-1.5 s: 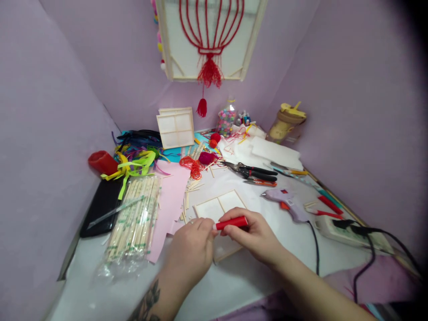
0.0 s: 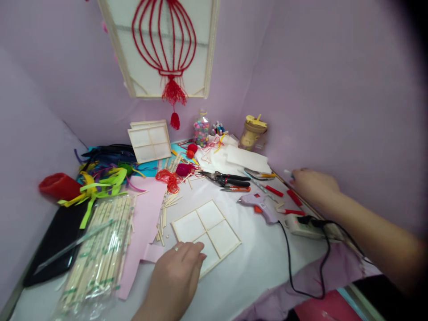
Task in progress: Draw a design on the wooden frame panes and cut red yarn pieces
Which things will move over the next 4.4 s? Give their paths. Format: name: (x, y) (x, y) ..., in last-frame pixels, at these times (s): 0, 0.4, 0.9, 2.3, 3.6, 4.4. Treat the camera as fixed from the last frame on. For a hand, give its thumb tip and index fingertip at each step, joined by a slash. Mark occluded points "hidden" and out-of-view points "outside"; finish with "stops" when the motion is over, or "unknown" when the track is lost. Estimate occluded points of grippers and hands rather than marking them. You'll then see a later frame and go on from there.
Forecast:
teal marker: (292, 175) (220, 251) (232, 218) (202, 217) (192, 221) (194, 219)
white cap of the teal marker: (287, 173) (202, 251) hidden (199, 252) stops
left hand: (201, 255)/(205, 248) (197, 254)/(201, 247) (183, 253)/(187, 259) (194, 258)/(193, 260) stops
right hand: (289, 183)/(290, 185) (215, 260)/(215, 259) (231, 216)/(233, 216) (199, 218)/(201, 214) (190, 225)/(191, 221) (192, 221)/(193, 219)

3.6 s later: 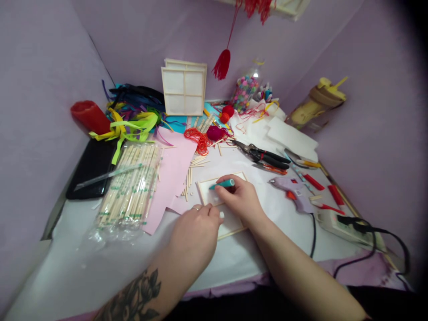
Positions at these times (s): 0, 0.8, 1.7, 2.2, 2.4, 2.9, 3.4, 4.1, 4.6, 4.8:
teal marker: (224, 185) (228, 183) (237, 182) (239, 181) (251, 178) (229, 185) (226, 186) (227, 187) (225, 194) (226, 193)
right hand: (218, 188)/(217, 185) (221, 185)/(221, 183) (229, 182)/(229, 182) (231, 182)/(231, 181) (240, 178)/(240, 174) (224, 188)/(222, 183) (223, 188)/(220, 184) (223, 189)/(220, 185) (222, 195)/(219, 192) (222, 195)/(219, 192)

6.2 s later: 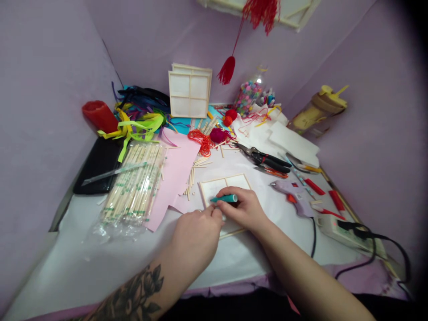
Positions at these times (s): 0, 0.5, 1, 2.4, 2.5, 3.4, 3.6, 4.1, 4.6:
teal marker: (225, 199) (231, 189) (235, 190) (236, 190) (240, 190) (241, 192) (240, 191) (240, 193) (235, 192)
right hand: (221, 200)/(218, 197) (226, 191)/(224, 188) (228, 192)/(227, 190) (230, 193)/(228, 191) (233, 193)/(231, 191) (236, 195)/(233, 194) (235, 194)/(233, 193) (235, 195)/(232, 194) (232, 194)/(227, 192)

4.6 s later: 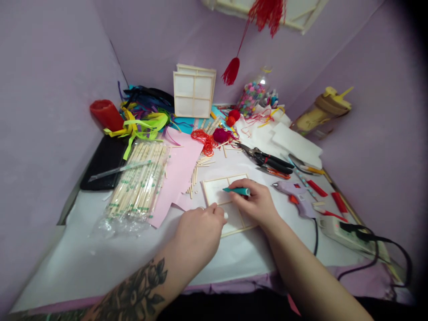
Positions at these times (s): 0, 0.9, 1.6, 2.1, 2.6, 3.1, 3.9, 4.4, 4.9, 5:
teal marker: (237, 191) (275, 180) (271, 213) (257, 220) (253, 228) (279, 302) (318, 174) stops
white cap of the teal marker: (226, 216) (230, 212) (242, 215) (268, 239) (280, 265) outside hidden hidden hidden hidden
loose red yarn: (203, 141) (203, 141) (203, 141) (203, 141) (203, 141) (203, 141) (203, 141) (208, 143) (177, 60) (186, 89)
left hand: (221, 218)/(217, 218) (226, 214)/(222, 209) (241, 217)/(239, 211) (269, 242)/(268, 236) (276, 271)/(276, 259) outside (230, 243)/(234, 232) (211, 143)/(208, 141) (176, 9)/(173, 4) (192, 64)/(191, 54)
right hand: (234, 193)/(230, 191) (267, 178)/(270, 176) (304, 227)/(301, 217) (305, 244)/(298, 237) (303, 278)/(296, 266) outside (296, 230)/(295, 238) (286, 222)/(280, 225) stops

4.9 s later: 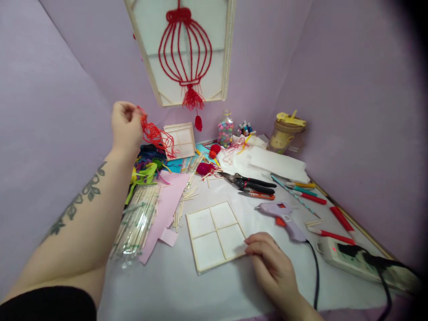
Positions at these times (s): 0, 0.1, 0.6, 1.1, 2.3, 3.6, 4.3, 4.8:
loose red yarn: (154, 135) (162, 149) (174, 221) (161, 241) (126, 244) (274, 307) (286, 303) (229, 265)
left hand: (143, 118)/(143, 115) (158, 139)/(157, 133) (172, 212)/(177, 210) (159, 226)/(166, 199) (202, 286)/(202, 231) (91, 182)/(78, 168) (140, 217)/(136, 214) unknown
right hand: (254, 249)/(245, 254) (253, 250)/(244, 254) (176, 229)/(177, 212) (160, 235)/(169, 212) (248, 305)/(231, 298) (257, 264)/(253, 260) (301, 261)/(289, 248) (226, 243)/(225, 251)

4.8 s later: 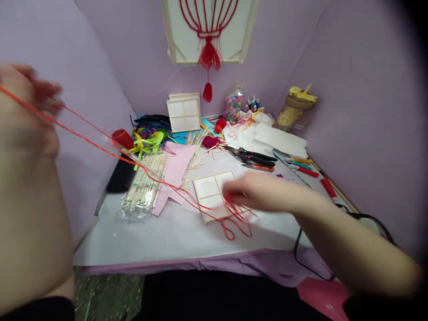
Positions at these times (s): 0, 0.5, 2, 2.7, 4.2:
loose red yarn: (234, 212) (162, 171) (161, 174) (162, 176) (164, 178)
small orange thread snips: (259, 167) (259, 167) (240, 167) (203, 196) (222, 161)
right hand: (235, 194)/(233, 200) (206, 185)/(201, 186) (236, 173)/(236, 169) (206, 193)/(201, 208) (183, 171)/(179, 173)

